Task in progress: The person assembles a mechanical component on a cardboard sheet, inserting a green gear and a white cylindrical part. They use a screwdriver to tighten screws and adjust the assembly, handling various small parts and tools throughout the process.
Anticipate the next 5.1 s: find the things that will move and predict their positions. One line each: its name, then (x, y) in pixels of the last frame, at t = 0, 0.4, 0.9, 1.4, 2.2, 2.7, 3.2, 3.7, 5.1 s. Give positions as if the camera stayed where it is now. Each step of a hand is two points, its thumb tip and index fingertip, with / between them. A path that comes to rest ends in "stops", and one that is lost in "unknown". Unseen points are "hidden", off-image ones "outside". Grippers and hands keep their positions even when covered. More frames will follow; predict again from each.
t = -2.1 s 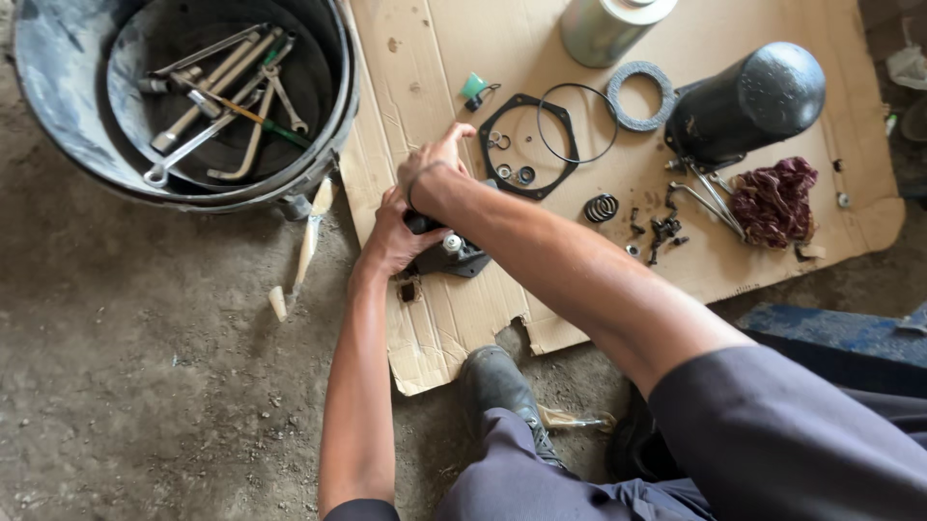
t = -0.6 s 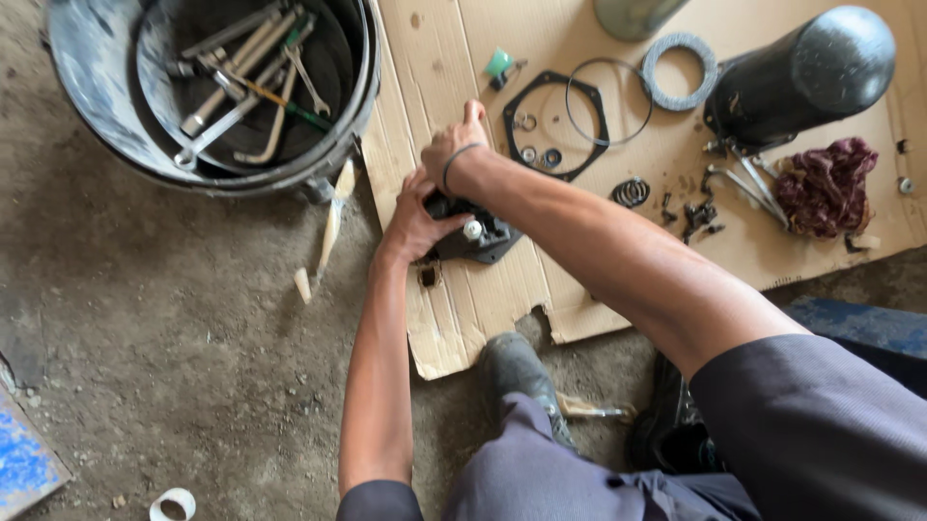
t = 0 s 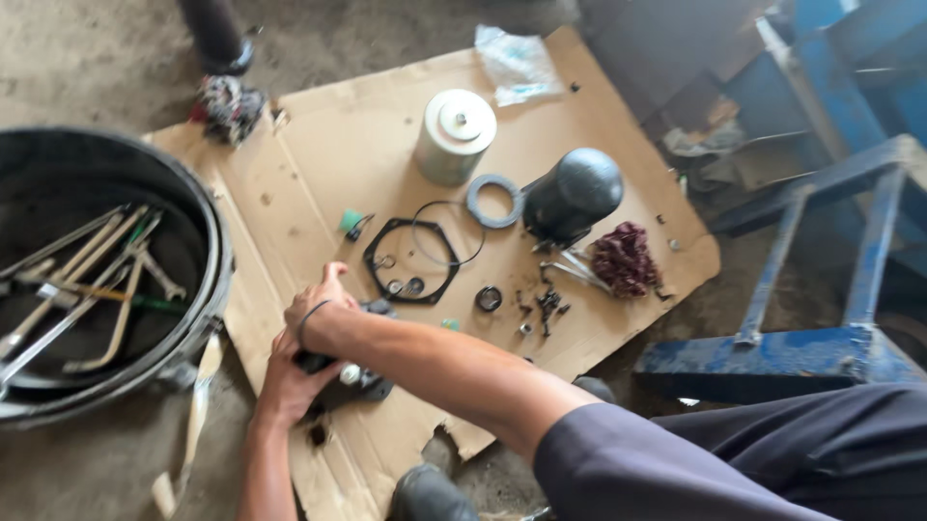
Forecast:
grey metal valve housing with green-ribbed cap: (355, 365) (349, 366) (344, 374) (330, 381) (314, 382) (312, 384) (313, 373) (316, 368) (307, 382)
left hand: (351, 365)/(330, 326) (345, 368)/(324, 336) (339, 370)/(313, 329) (326, 386)/(301, 355) (311, 396)/(288, 351) (311, 378)/(304, 353) (299, 376)/(286, 353) (298, 374)/(284, 349) (299, 384)/(282, 361)
right hand: (314, 334)/(313, 328) (300, 329)/(304, 326) (300, 336)/(302, 323) (297, 348)/(289, 337) (337, 389)/(339, 371) (328, 392)/(336, 387) (315, 387)/(322, 377) (316, 385)/(323, 368) (312, 398)/(319, 394)

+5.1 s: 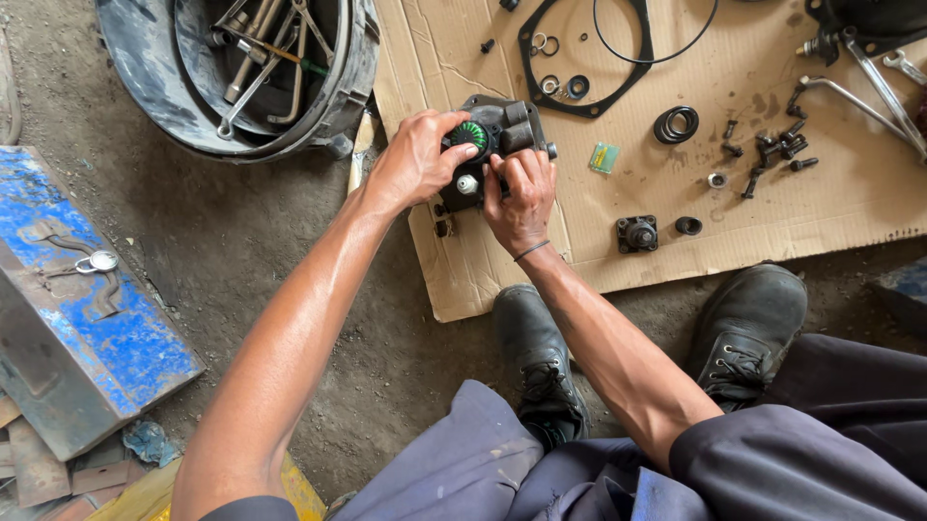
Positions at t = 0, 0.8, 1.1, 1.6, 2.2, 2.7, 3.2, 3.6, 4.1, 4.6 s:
grey metal valve housing with green-ribbed cap: (484, 149) (482, 146) (476, 159) (485, 160) (506, 198) (494, 216) (479, 230) (480, 234) (496, 231) (536, 231)
left hand: (473, 150)/(465, 117) (443, 162)/(429, 135) (430, 150)/(426, 138) (403, 149)/(403, 130) (407, 204)/(413, 175) (379, 188)/(389, 159) (355, 175)/(364, 137) (368, 189)/(378, 139) (381, 199)/(384, 148) (404, 248)/(413, 189)
right hand: (487, 167)/(493, 166) (546, 148)/(549, 139) (536, 144)/(541, 138) (635, 100)/(612, 115) (720, 158)/(665, 190) (746, 190)/(706, 192) (738, 210)/(720, 184) (735, 228)/(725, 194) (752, 226)/(742, 206) (809, 204)/(743, 212)

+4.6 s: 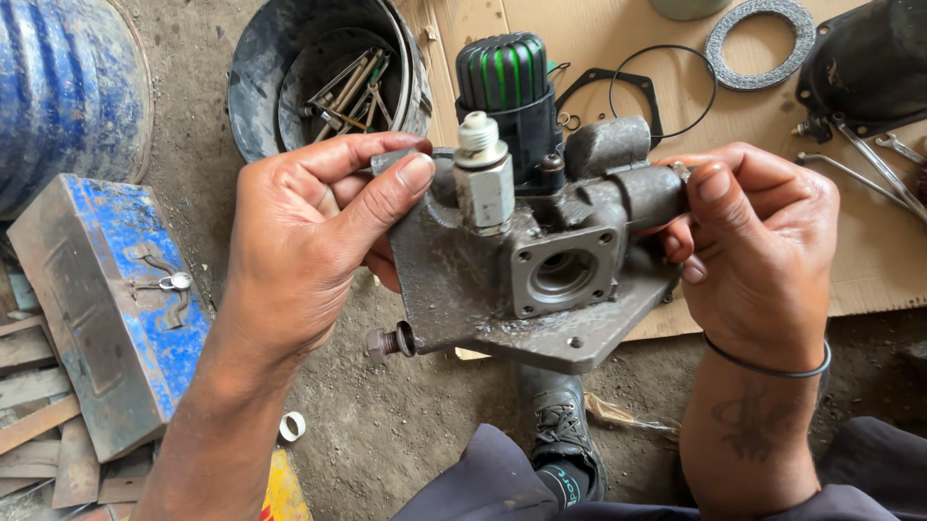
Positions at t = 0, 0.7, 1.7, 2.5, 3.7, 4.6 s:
grey metal valve housing with green-ribbed cap: (533, 229) (527, 202) (525, 203) (554, 202) stops
green-handled screwdriver: (348, 119) (348, 119) (348, 119) (348, 119) (452, 1) outside
left hand: (415, 169)/(429, 151) (426, 189)/(434, 163) (497, 226)/(485, 201) (361, 119)/(356, 111) outside outside
right hand: (717, 167)/(682, 189) (655, 163)/(634, 168) (573, 190)/(572, 178) (685, 113)/(693, 98) (460, 23)/(442, 60) (696, 1)/outside

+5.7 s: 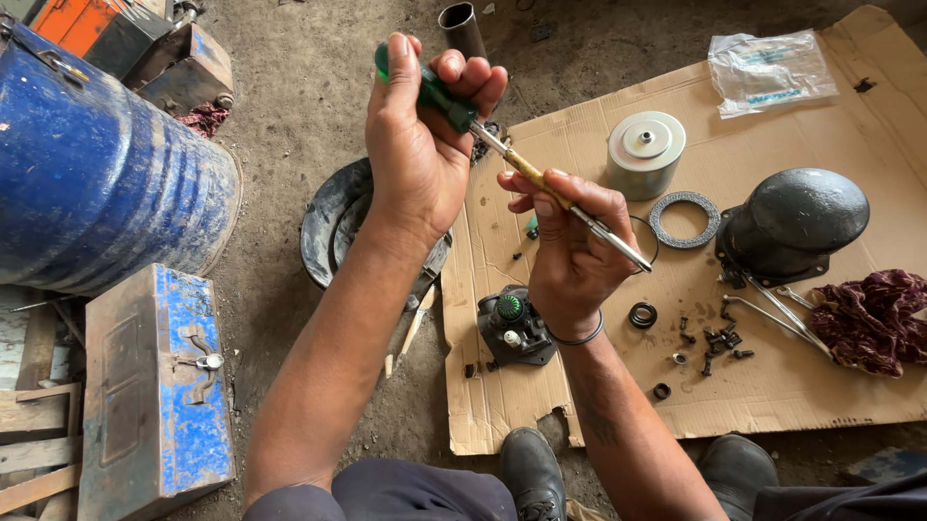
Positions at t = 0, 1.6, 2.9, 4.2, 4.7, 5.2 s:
green-handled screwdriver: (503, 151) (450, 127) (498, 284) (496, 292) (488, 316) (481, 327)
left hand: (389, 42)/(419, 48) (391, 92)/(447, 67) (501, 213)/(516, 215) (510, 290)/(508, 263) (497, 368)/(476, 292) (514, 376)/(478, 306)
right hand: (544, 195)/(556, 176) (501, 222)/(498, 237) (480, 246)/(483, 209) (488, 292)/(479, 258) (515, 301)/(499, 296) (511, 317)/(502, 308)

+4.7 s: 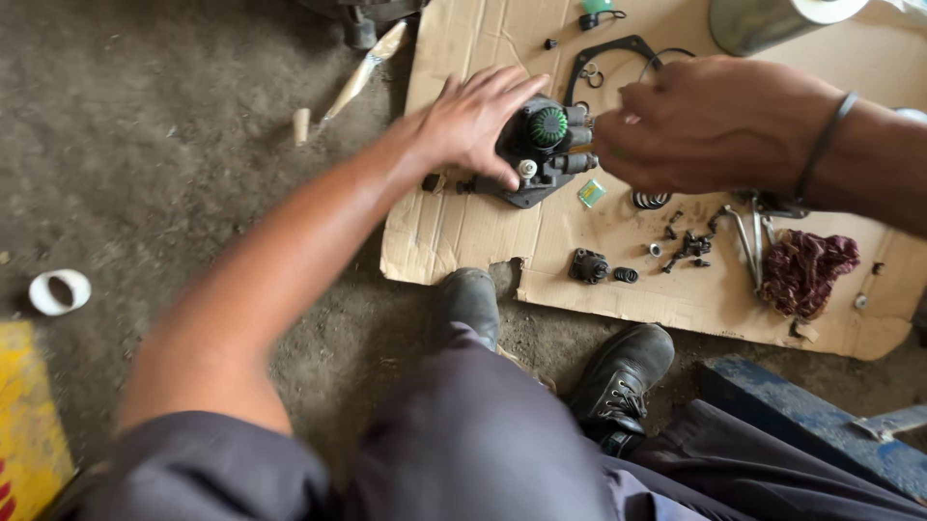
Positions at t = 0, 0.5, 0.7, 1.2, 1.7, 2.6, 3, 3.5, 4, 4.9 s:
green-handled screwdriver: (597, 142) (582, 154) (601, 153) (595, 160) (604, 156) (604, 163) (589, 175) stops
left hand: (508, 191)/(536, 77) (508, 203)/(520, 96) (509, 203)/(520, 96) (511, 204)/(520, 99) (512, 205)/(522, 100) (514, 207)/(520, 104) (511, 213)/(519, 112) (512, 213)/(519, 116) (510, 211)/(517, 113) (519, 214)/(523, 116)
right hand: (648, 145)/(633, 124) (622, 161)/(606, 137) (632, 162)/(628, 149) (604, 162)/(624, 148) (618, 163)/(626, 152) (636, 183)/(631, 166) (622, 195)/(617, 173) (621, 199)/(632, 187) (597, 202)/(605, 179) (600, 186)/(605, 178)

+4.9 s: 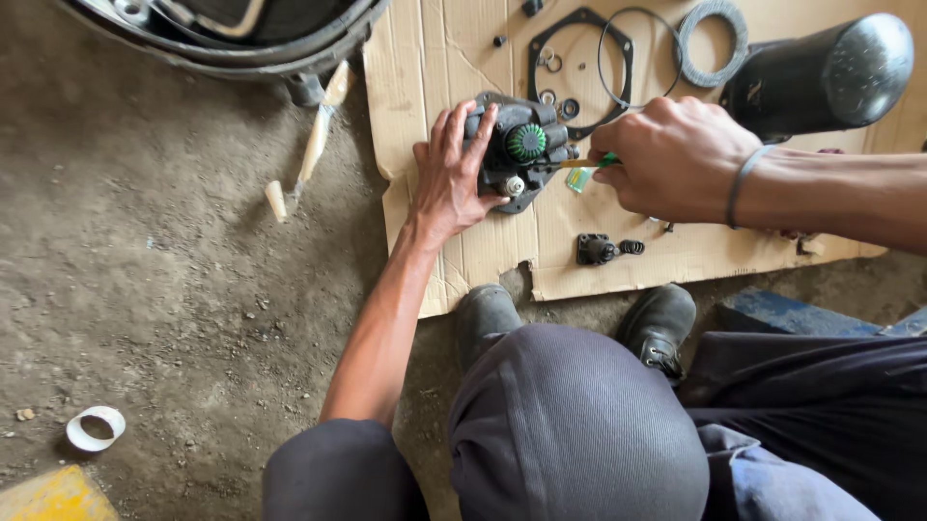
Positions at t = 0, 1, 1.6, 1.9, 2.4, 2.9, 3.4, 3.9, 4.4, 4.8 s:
grey metal valve housing with green-ribbed cap: (516, 153) (525, 137) (525, 132) (529, 127) (536, 121) (540, 132) (535, 142) (536, 153) (526, 146) (496, 133)
green-handled screwdriver: (589, 162) (571, 101) (544, 83) (563, 80) (576, 75) (579, 89) (560, 93) (572, 112) (637, 30) (830, 55)
left hand: (506, 206)/(492, 105) (507, 190)/(494, 91) (506, 187)/(494, 90) (513, 184)/(496, 87) (518, 176)/(506, 83) (522, 185)/(513, 88) (513, 194)/(508, 100) (519, 201)/(504, 114) (512, 198)/(500, 87) (489, 178)/(465, 66)
right hand: (607, 172)/(604, 160) (591, 109)/(596, 92) (597, 79)/(604, 49) (584, 79)/(589, 59) (604, 78)/(600, 52) (619, 108)/(621, 77) (611, 79)/(576, 41) (608, 122)/(612, 110) (701, 61)/(686, 51) (848, 106)/(830, 72)

